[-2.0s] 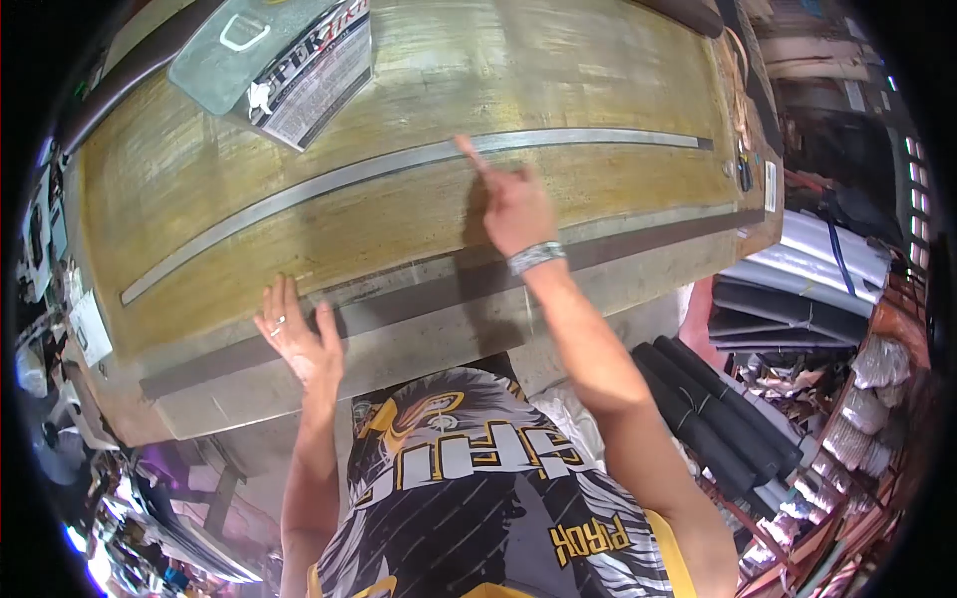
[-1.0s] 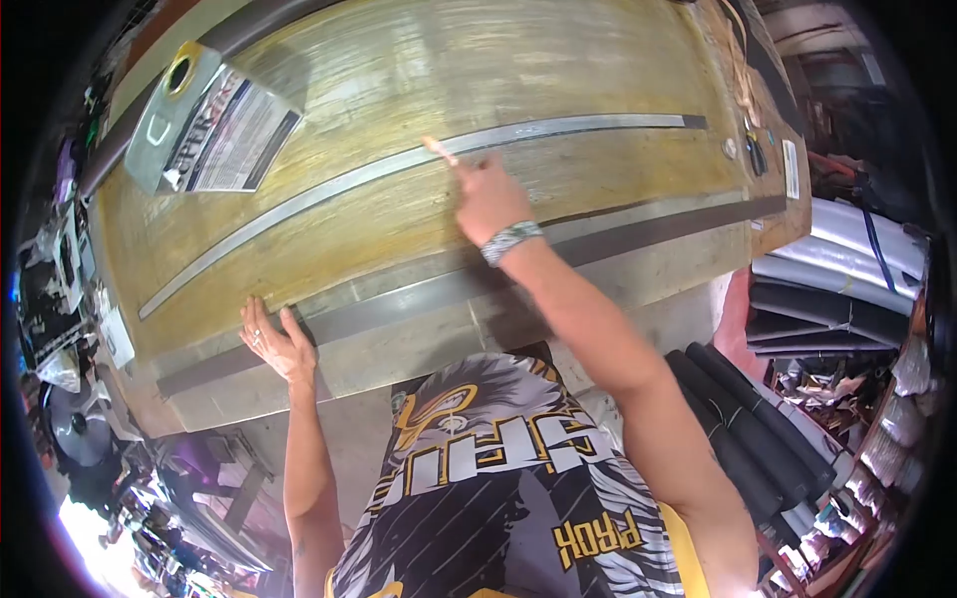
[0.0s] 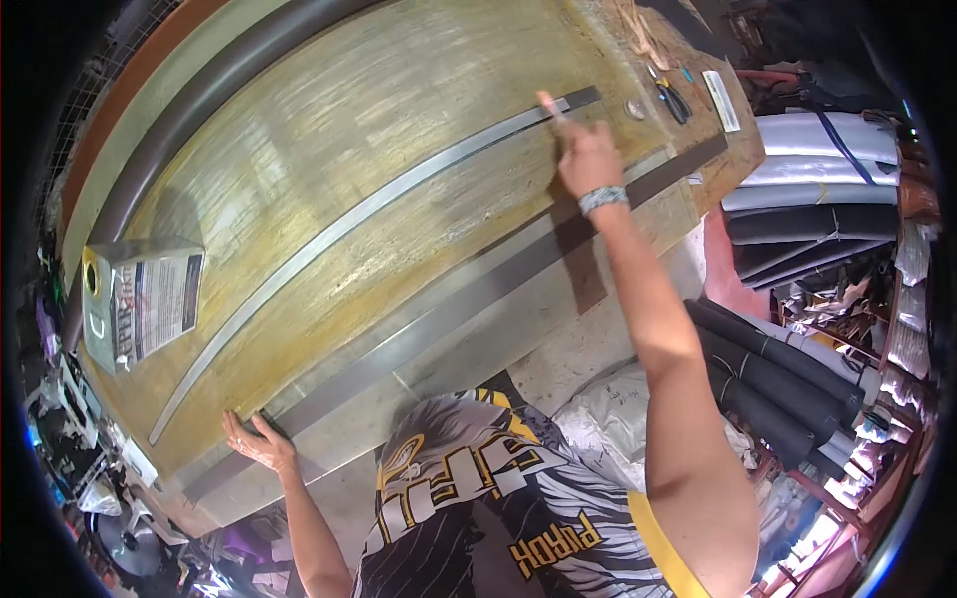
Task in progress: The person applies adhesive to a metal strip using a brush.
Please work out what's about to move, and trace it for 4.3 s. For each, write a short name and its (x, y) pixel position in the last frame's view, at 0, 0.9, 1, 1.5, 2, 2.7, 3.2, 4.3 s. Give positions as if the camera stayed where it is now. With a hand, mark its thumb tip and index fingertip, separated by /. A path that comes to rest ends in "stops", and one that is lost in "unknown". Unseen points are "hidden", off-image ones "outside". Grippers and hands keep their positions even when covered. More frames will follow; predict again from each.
orange toothbrush: (555, 112) (586, 106) (572, 106) (571, 112) (590, 100) (607, 111) (291, 309) (177, 429)
left hand: (253, 416)/(227, 412) (255, 414)/(226, 411) (255, 414)/(227, 413) (256, 413)/(227, 411) (256, 414)/(227, 412) (258, 414)/(226, 418) (262, 416)/(227, 417) (221, 464)/(206, 449)
right hand: (575, 146)/(561, 121) (613, 136)/(603, 119) (600, 139)/(587, 120) (599, 139)/(589, 124) (611, 129)/(601, 106) (625, 137)/(613, 116) (325, 336)/(306, 319) (192, 439)/(182, 431)

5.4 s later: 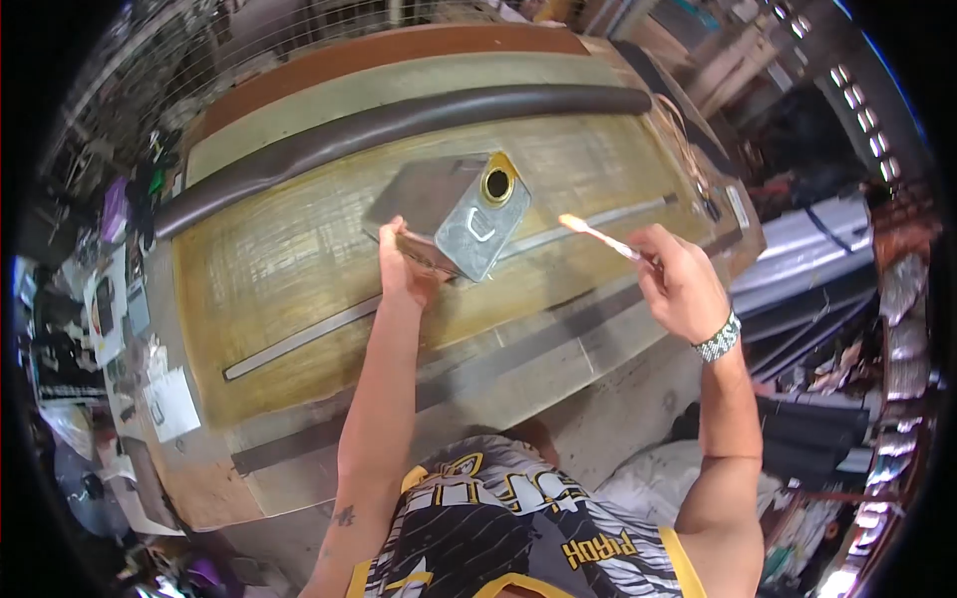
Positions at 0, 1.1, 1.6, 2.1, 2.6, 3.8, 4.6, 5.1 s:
orange toothbrush: (601, 238) hidden (519, 236) (500, 233) (481, 231) (587, 153) (658, 219) (637, 224)
rectangular metal adhesive can: (446, 214) (432, 182) (421, 194) (422, 181) (401, 195) (411, 168) (395, 185) (395, 185)
left hand: (399, 218)/(425, 220) (448, 183)/(382, 186) (421, 179)/(388, 186) (431, 165)/(372, 176) (396, 168)/(354, 184) (374, 180)/(409, 213) (368, 255)/(354, 272) (380, 384)/(341, 383)
right hand: (646, 260)/(635, 241) (515, 232)/(515, 227) (545, 258)/(539, 261) (500, 227)/(501, 219) (497, 237)/(493, 240) (602, 198)/(589, 175) (662, 238)/(661, 231) (647, 242)/(642, 238)

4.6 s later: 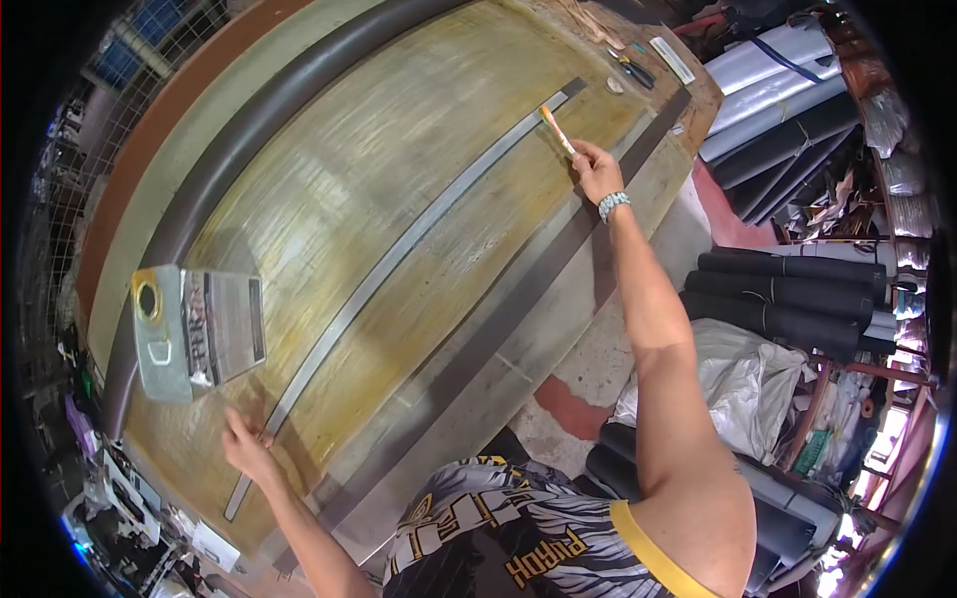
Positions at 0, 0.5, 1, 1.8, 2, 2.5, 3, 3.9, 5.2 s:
orange toothbrush: (559, 132) (531, 149) (504, 164) (498, 177) (455, 223) (433, 243) (426, 251) (387, 286) (315, 383)
left hand: (229, 409)/(238, 412) (322, 490)/(296, 497) (328, 486)/(297, 495) stops
right hand: (574, 156)/(570, 146) (554, 171)/(546, 165) (528, 185)/(520, 176) (522, 193)/(515, 186) (490, 232)/(482, 225) (468, 248)/(459, 240) (452, 264)/(443, 253) (416, 301)/(405, 292) (341, 397)/(332, 388)

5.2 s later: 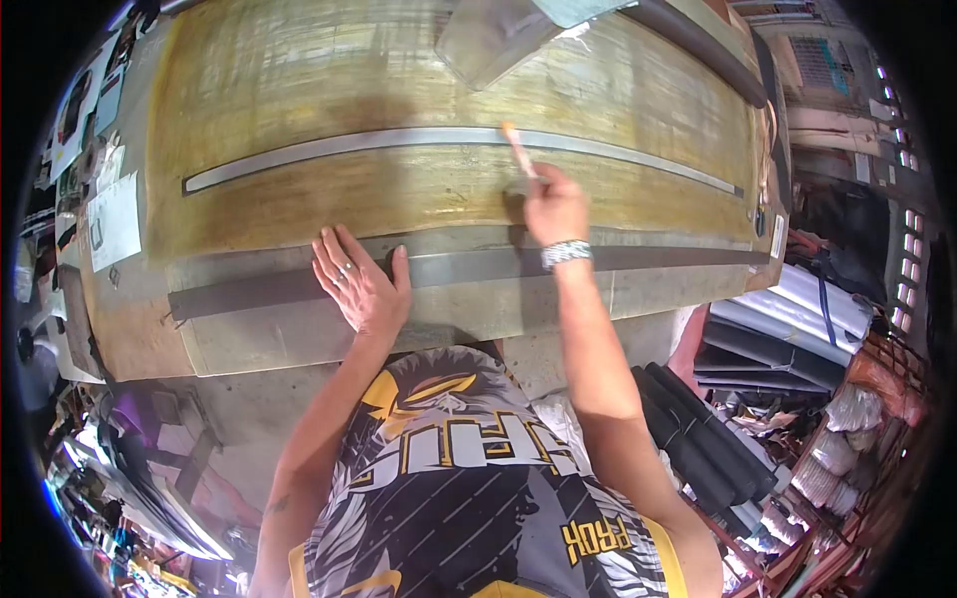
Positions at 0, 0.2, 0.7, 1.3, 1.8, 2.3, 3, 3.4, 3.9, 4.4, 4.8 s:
orange toothbrush: (520, 152) (481, 159) (531, 165) (454, 155) (410, 151) (438, 156) (363, 166) (326, 165) (239, 188) (179, 211) (168, 211)
left hand: (398, 249)/(337, 228) (400, 251)/(335, 229) (399, 248)/(338, 227) (399, 248)/(338, 226) (378, 262)/(337, 231) (248, 278)/(220, 251) (248, 275)/(226, 257) (246, 276)/(225, 259) (243, 278)/(223, 261) (238, 287)/(223, 265) (236, 281)/(222, 264)
right hand: (532, 184)/(526, 170) (497, 191)/(490, 178) (545, 193)/(541, 182) (488, 184)/(480, 170) (440, 182)/(430, 171) (457, 184)/(452, 174) (394, 194)/(389, 183) (349, 200)/(342, 182) (262, 219)/(252, 202) (196, 226)/(192, 217) (186, 227)/(182, 216)

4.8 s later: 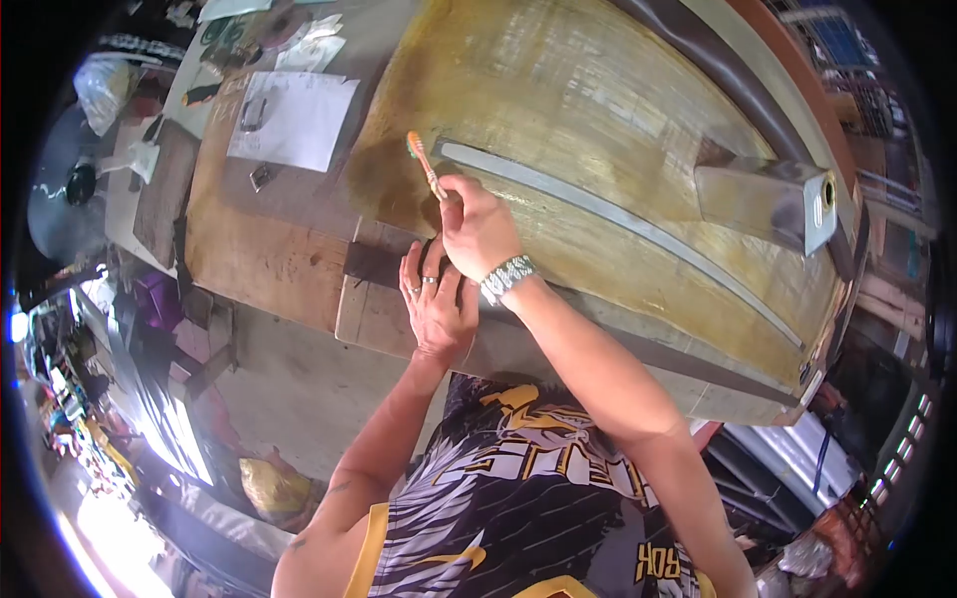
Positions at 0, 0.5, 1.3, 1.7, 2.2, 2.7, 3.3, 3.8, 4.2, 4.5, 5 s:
orange toothbrush: (428, 167) (544, 213) (764, 323) (793, 353) (800, 354) (803, 355) (806, 359) (803, 360) (795, 357) (789, 349) (786, 343)
left hand: (466, 280)/(459, 256) (473, 275)/(467, 252) (576, 319)/(563, 298) (675, 357)/(660, 339) stops
right hand: (448, 201)/(445, 184) (548, 261)/(542, 238) (756, 343)/(759, 332) (783, 368)/(786, 358) (795, 368)/(795, 363) (800, 372)/(798, 368) (803, 372)/(803, 369) (797, 373)/(798, 369) (791, 371)/(792, 366) (783, 369)/(786, 362) (780, 365)/(782, 358)

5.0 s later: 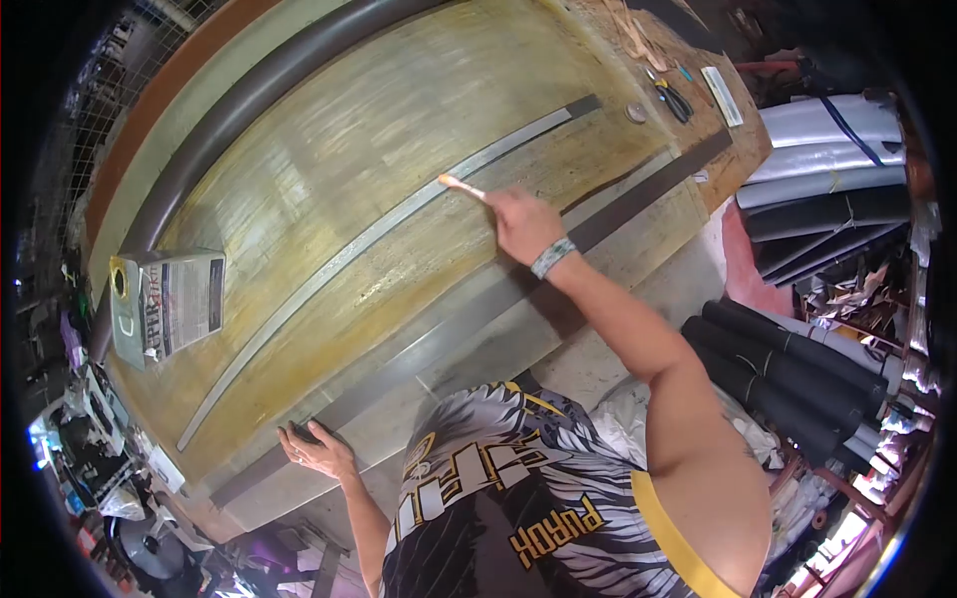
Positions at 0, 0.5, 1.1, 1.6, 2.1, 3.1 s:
orange toothbrush: (465, 188) (683, 111) (670, 82) (703, 28) (873, 113) outside
rectangular metal adhesive can: (166, 305) (166, 305) (166, 305) (156, 286) (193, 199) outside
small round metal cap: (636, 112) (636, 112) (641, 94) (648, 71) (821, 124) outside
left hand: (311, 423)/(289, 425) (310, 425)/(288, 427) (244, 410)/(234, 411) (164, 303)/(133, 312) (183, 263)/(133, 224) outside
right hand: (507, 211)/(498, 201) (678, 125)/(674, 137) (643, 99)/(661, 99) (665, 81)/(675, 50) (819, 144)/(847, 169) (719, 12)/(729, 3)

